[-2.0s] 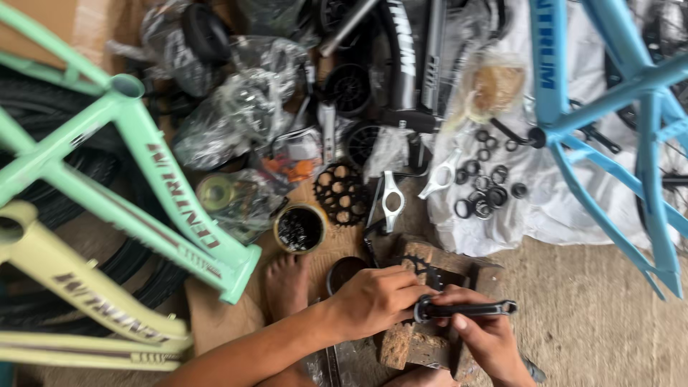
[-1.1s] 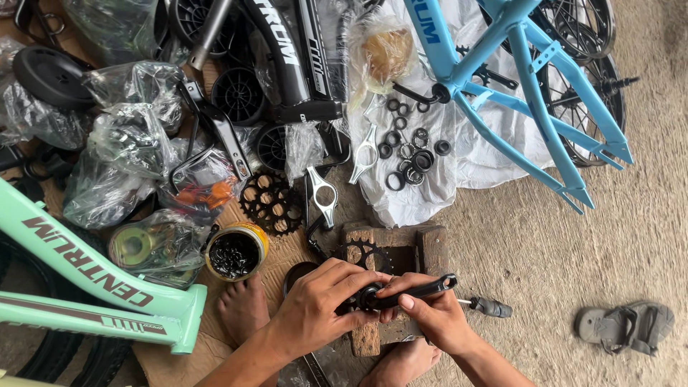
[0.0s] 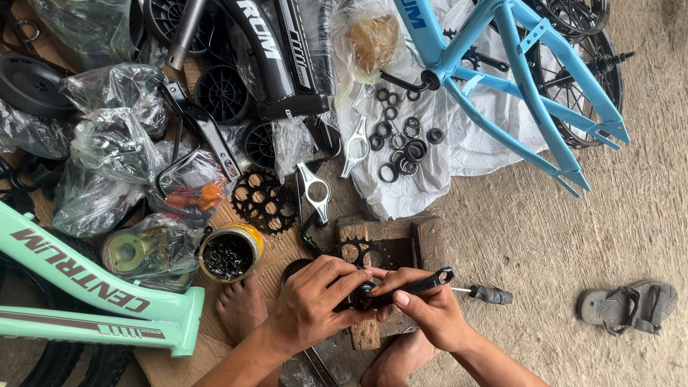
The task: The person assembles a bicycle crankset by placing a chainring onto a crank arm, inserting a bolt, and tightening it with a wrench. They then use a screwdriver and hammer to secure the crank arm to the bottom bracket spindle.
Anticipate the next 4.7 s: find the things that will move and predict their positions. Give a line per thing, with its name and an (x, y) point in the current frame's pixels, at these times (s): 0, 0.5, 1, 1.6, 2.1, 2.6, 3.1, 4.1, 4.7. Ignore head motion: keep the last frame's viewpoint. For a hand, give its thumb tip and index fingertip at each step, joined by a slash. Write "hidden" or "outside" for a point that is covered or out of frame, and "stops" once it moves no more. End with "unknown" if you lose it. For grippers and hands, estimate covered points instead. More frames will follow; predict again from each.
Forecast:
black crank arm with chainring: (385, 298) (388, 300) (389, 303) (397, 295) (402, 300) stops
left hand: (378, 318)/(365, 272) (367, 305)/(367, 265) (359, 298)/(360, 266) (367, 298)/(365, 261) (375, 297)/(368, 266) (375, 299)/(374, 265) (375, 302)/(374, 266) (376, 303)/(368, 267) (375, 296)/(372, 264)
right hand: (397, 296)/(378, 296) (399, 303)/(380, 302) (408, 301)/(386, 300) (430, 285)/(409, 284) (435, 285)/(410, 289) (440, 285)/(413, 290) (441, 284)/(414, 289) (440, 289)/(414, 295) (444, 292)/(416, 295)

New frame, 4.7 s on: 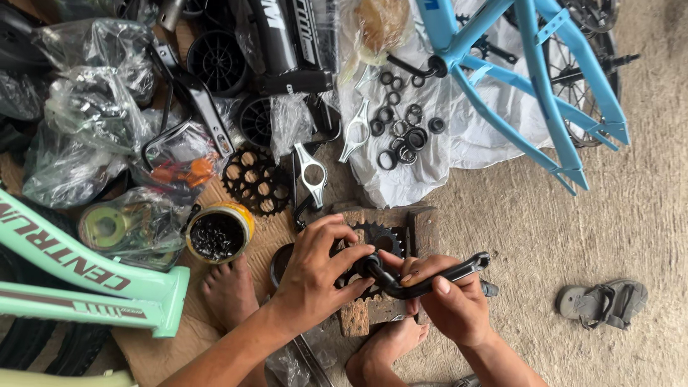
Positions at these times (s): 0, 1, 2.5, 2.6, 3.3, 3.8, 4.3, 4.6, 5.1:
black crank arm with chainring: (399, 290) (395, 295) (394, 294) (394, 295) (409, 294) (410, 295) (412, 297) (410, 297) (398, 289)
left hand: (369, 283)/(367, 250) (376, 288)/(357, 255) (371, 287)/(369, 249) (372, 287)/(369, 249) (377, 286)/(370, 247) (377, 286)/(372, 246) (377, 285)/(380, 247) (383, 286)/(378, 252) (376, 284)/(364, 248)
right hand: (441, 282)/(411, 283) (438, 287)/(406, 285) (435, 288)/(405, 285) (436, 289)/(406, 286) (457, 293)/(427, 284) (457, 294)/(424, 286) (459, 294)/(428, 288) (457, 295)/(425, 287) (443, 288)/(414, 283)

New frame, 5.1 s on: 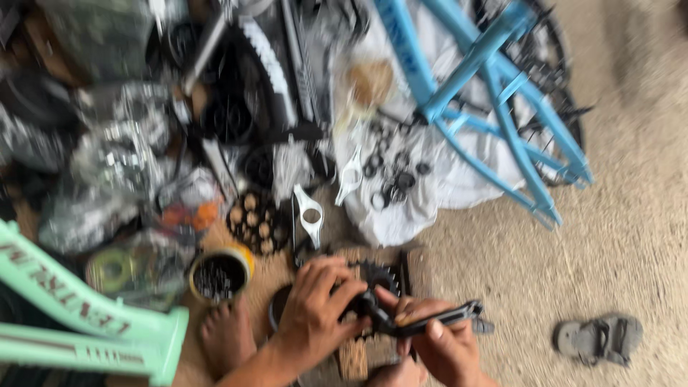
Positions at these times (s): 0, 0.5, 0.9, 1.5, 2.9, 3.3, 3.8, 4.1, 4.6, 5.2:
black crank arm with chainring: (393, 327) (381, 307) (379, 305) (384, 310) outside outside outside outside outside outside
left hand: (372, 322)/(360, 287) (360, 302)/(359, 274) (360, 299)/(361, 276) (364, 301)/(364, 281) outside unknown
right hand: (435, 324)/(408, 320) (414, 296)/(391, 296) (412, 295)/(391, 296) (414, 300)/(395, 299) outside outside outside outside outside outside

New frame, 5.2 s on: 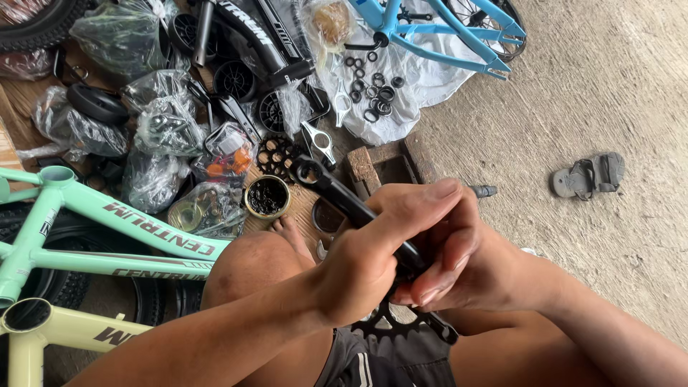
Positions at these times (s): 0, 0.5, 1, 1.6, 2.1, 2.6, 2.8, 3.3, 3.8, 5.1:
black crank arm with chainring: (360, 215) (372, 212) (381, 221) (375, 221) (372, 222) (366, 218) (369, 221) (370, 221) (369, 224) (371, 215)
left hand: (441, 179)/(440, 267) (453, 175)/(453, 261) (459, 182)/(455, 270) (455, 186)/(453, 270) (452, 182)/(450, 266) (446, 178)/(447, 261) (447, 181)/(449, 261) (451, 180)/(447, 264) stops
right hand: (411, 307)/(393, 252) (427, 304)/(410, 254) (425, 306)/(413, 256) (419, 301)/(416, 271) (416, 299)/(412, 269) (418, 316)/(410, 265) (411, 299)/(411, 250) (413, 296)/(409, 275) (413, 295)/(409, 278) (408, 304)/(397, 278)

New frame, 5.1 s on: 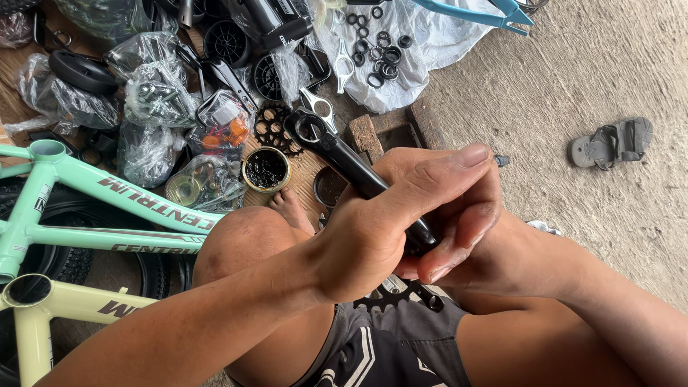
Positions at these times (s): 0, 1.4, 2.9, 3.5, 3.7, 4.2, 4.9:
right hand: (409, 280)/(399, 253) (412, 283)/(398, 257) (408, 283)/(404, 257) (409, 280)/(406, 256) (410, 282)/(407, 262) (417, 281)/(412, 262) (413, 278)/(417, 260)

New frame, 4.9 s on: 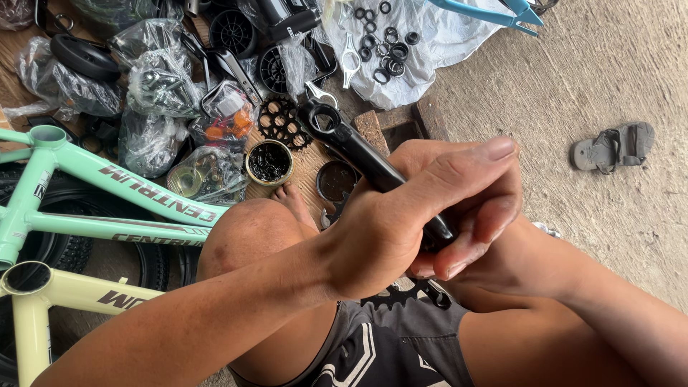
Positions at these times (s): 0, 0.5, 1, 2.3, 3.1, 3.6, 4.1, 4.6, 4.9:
black crank arm with chainring: (384, 177) (387, 181) (380, 175) (378, 166) (378, 168) (380, 173) (379, 171) (373, 166) (371, 162)
left hand: (491, 137)/(466, 247) (487, 141)/(468, 241) (485, 134)/(466, 239) (483, 126)/(465, 232) (485, 130)/(464, 235) (485, 133)/(460, 241) (483, 131)/(461, 237) (484, 120)/(467, 227) (475, 120)/(461, 226)
right hand: (419, 275)/(423, 257) (423, 280)/(422, 264) (412, 272)/(411, 250) (410, 274)/(415, 250) (416, 270)/(418, 253) (420, 271)/(416, 254) (398, 279)/(396, 234) (422, 293)/(427, 261) (431, 290)/(424, 249)

